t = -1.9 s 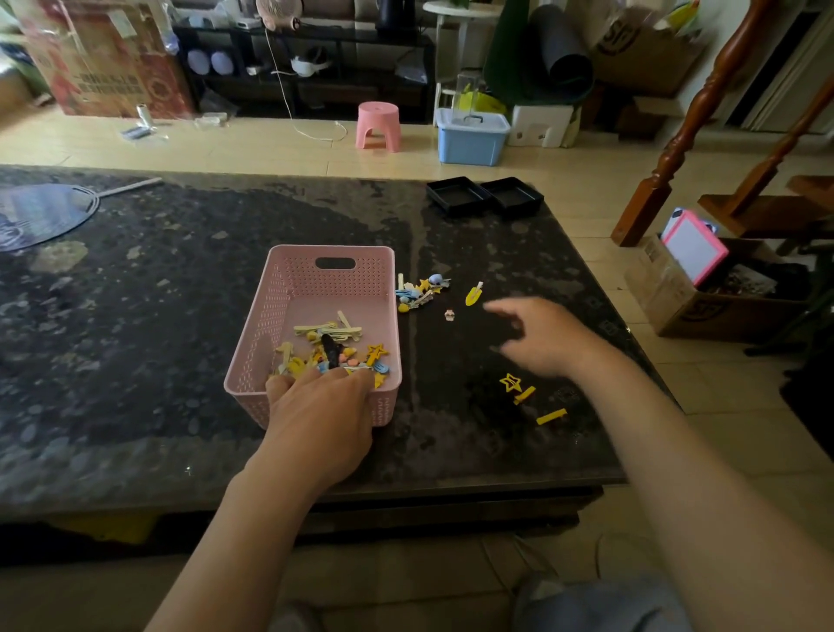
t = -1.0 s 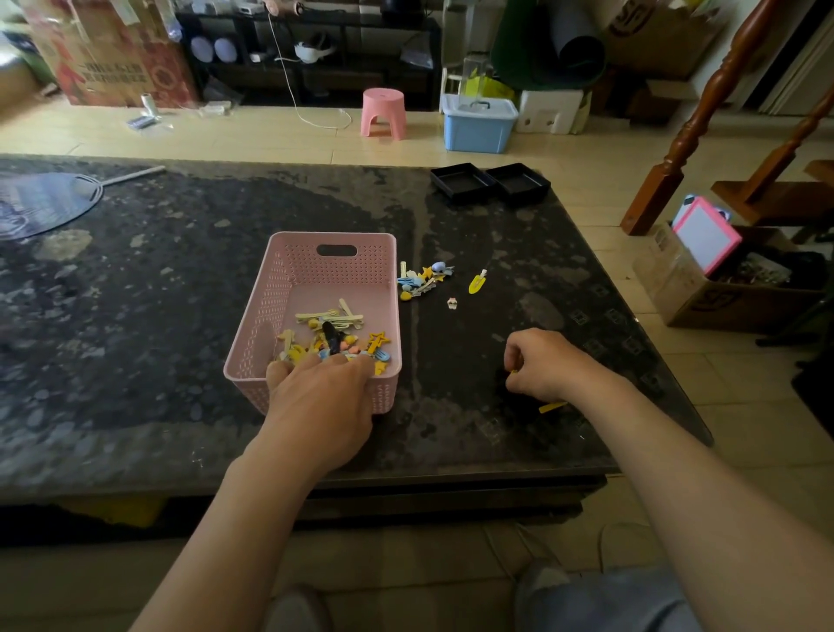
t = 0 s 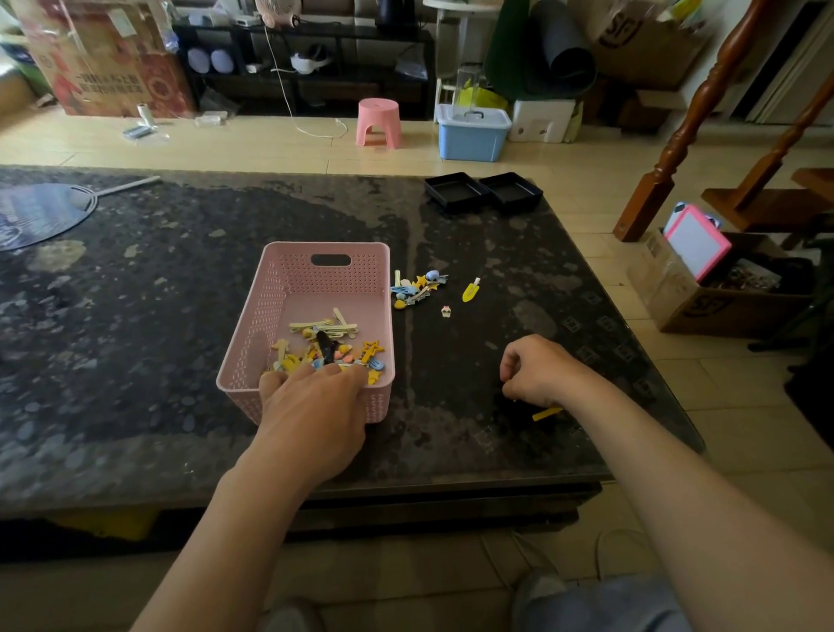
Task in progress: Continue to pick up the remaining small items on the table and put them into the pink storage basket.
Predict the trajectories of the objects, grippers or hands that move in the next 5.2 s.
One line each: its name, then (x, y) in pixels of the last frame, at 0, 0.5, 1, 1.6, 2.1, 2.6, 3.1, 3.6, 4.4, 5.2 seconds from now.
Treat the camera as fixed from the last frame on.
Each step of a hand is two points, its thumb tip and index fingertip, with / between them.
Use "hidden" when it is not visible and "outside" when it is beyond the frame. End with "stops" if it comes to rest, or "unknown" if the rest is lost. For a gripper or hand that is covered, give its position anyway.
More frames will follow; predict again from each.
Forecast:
yellow star clip and short clip: hidden hidden (419, 304) (356, 345) stops
left hand: (367, 382)/(368, 381) (365, 383)/(367, 384) (364, 387)/(366, 381) (362, 384)/(365, 381) (364, 381)/(366, 380) (364, 389)/(367, 377) (351, 370)/(355, 365) (350, 364)/(352, 358) stops
right hand: (503, 389)/(499, 379) (499, 387)/(496, 378) (415, 300)/(410, 285) (534, 394)/(507, 369) (505, 375)/(506, 377) (339, 304)/(344, 286) (432, 317)/(471, 268) (448, 308)/(441, 295) (452, 306)/(445, 303) (353, 260)/(344, 236)

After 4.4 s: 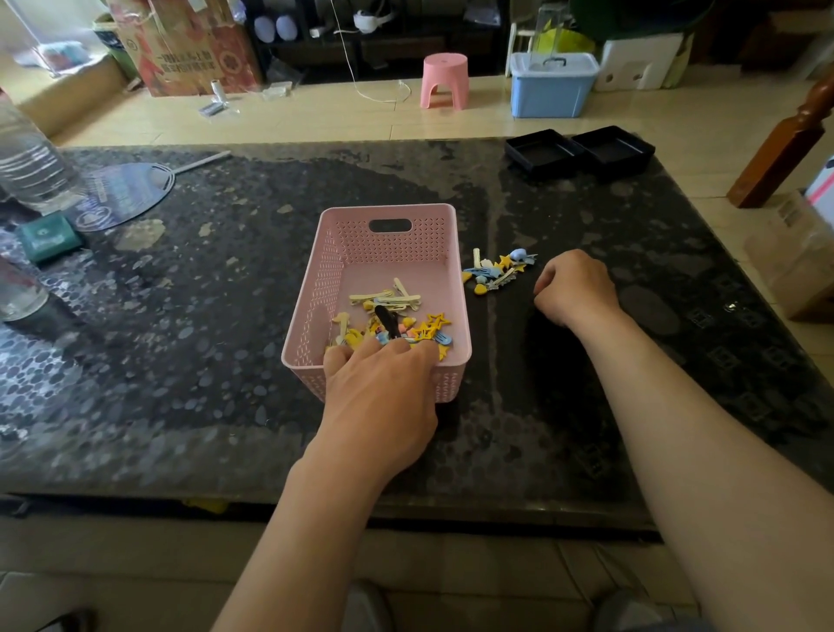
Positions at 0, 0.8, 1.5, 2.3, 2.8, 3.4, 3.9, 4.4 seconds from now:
bunch of blue, yellow and grey clips: (496, 272) (496, 272) (496, 272) (484, 274) (504, 278) (417, 249) (398, 306) (398, 306)
round lavender hair clip: (519, 254) (519, 254) (519, 254) (519, 254) (519, 254) hidden hidden (491, 284)
right hand: (545, 293)/(536, 289) (436, 241)/(426, 211) (493, 284)/(492, 284) (468, 287)/(490, 256) (518, 277)/(507, 271) (407, 235)/(402, 212) (492, 299)/(485, 243) (500, 286)/(490, 276)

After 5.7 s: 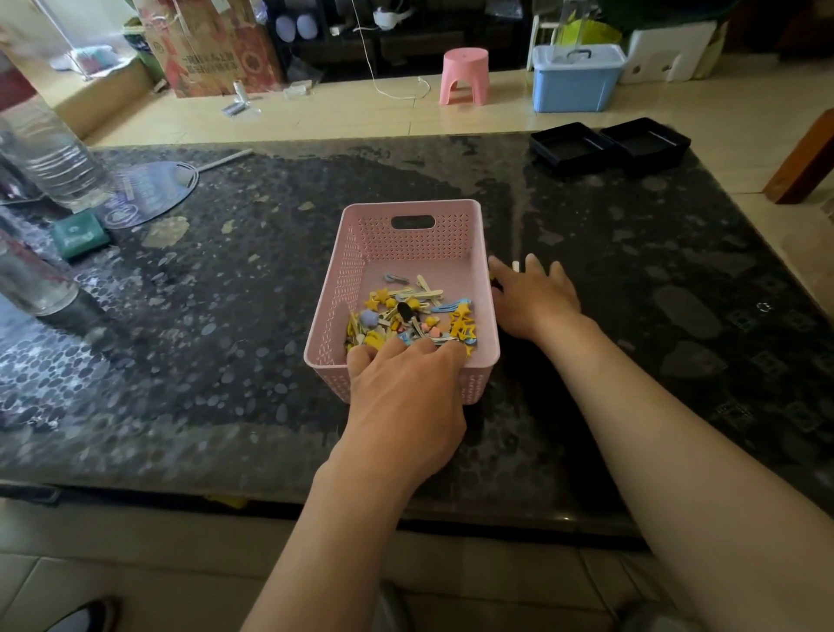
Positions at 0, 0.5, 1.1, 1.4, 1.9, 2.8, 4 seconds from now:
cream bar hair clip: (516, 267) (501, 276) (427, 256) (408, 323) stops
small yellow heart clip: hidden hidden hidden hidden hidden (513, 300) (512, 273)
small white flower clip: hidden hidden (513, 310) (513, 310) (489, 295) (432, 261) hidden
right hand: (483, 290)/(492, 261) (508, 291)/(505, 282) (445, 213)/(440, 213) (506, 287)/(493, 249) (489, 303)/(483, 293) (443, 209)/(443, 197) (513, 270)/(513, 265)

